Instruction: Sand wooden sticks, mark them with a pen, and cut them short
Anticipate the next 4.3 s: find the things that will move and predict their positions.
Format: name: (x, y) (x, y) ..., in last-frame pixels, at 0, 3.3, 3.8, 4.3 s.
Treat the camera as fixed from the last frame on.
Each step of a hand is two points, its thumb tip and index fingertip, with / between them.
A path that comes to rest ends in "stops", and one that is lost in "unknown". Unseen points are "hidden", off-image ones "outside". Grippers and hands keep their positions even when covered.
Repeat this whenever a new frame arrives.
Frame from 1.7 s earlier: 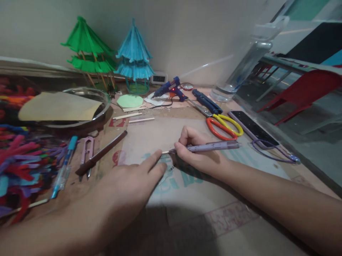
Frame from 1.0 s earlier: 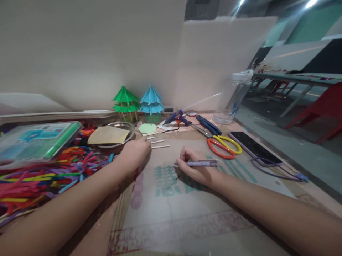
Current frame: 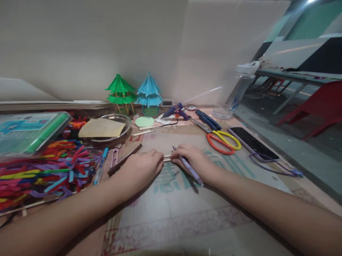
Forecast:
purple pen: (188, 166) (192, 171) (206, 166) (202, 157)
right hand: (171, 160)/(170, 161) (174, 162)/(172, 165) (177, 156)/(172, 157) (176, 156)/(184, 160)

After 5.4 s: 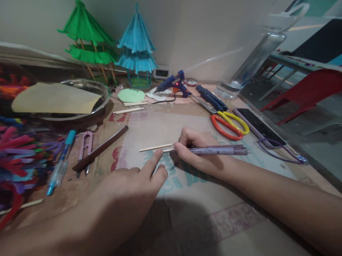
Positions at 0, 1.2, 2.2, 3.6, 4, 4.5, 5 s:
purple pen: (213, 150) (213, 150) (215, 143) (215, 143) (231, 155) (225, 158) (224, 139)
short wooden stick: hidden (167, 150) (159, 151) (156, 145) stops
short wooden stick: (129, 111) (129, 111) (129, 111) (127, 108) (180, 146) (182, 146) (184, 145)
right hand: (173, 146)/(184, 151) (173, 143)/(185, 149) (177, 139)/(187, 147) (180, 133)/(180, 140) (188, 141)/(176, 142) (179, 151)/(181, 152) (185, 138)/(184, 142)

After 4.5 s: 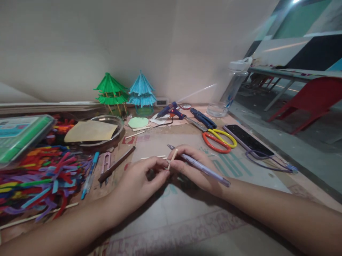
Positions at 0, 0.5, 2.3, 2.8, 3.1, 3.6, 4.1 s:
purple pen: (199, 166) (199, 153) (186, 172) stops
short wooden stick: (172, 159) (174, 159) (164, 165) stops
left hand: (168, 172)/(173, 172) (172, 167)/(174, 158) (159, 193)/(169, 177) (159, 198)/(169, 179) stops
right hand: (169, 163)/(171, 163) (173, 153)/(175, 156) (169, 162)/(166, 167) stops

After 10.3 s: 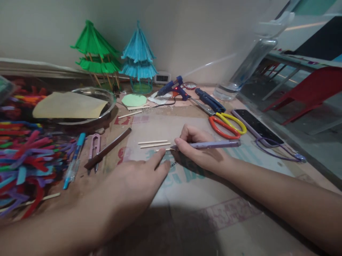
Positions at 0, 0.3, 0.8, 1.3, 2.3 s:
purple pen: (208, 145) (208, 147) (210, 145) (207, 146) (195, 156)
short wooden stick: (167, 149) (163, 150) (148, 133) (149, 139) (149, 139)
short wooden stick: (130, 114) (130, 114) (130, 114) (128, 113) (168, 148)
left hand: (148, 170)/(167, 165) (145, 154)/(149, 154) (126, 131)/(127, 137) (120, 112)/(120, 117) (143, 183)/(160, 172)
right hand: (174, 140)/(185, 146) (174, 142)/(184, 148) (177, 135)/(186, 143) (176, 136)/(177, 142) (170, 147)/(170, 149)

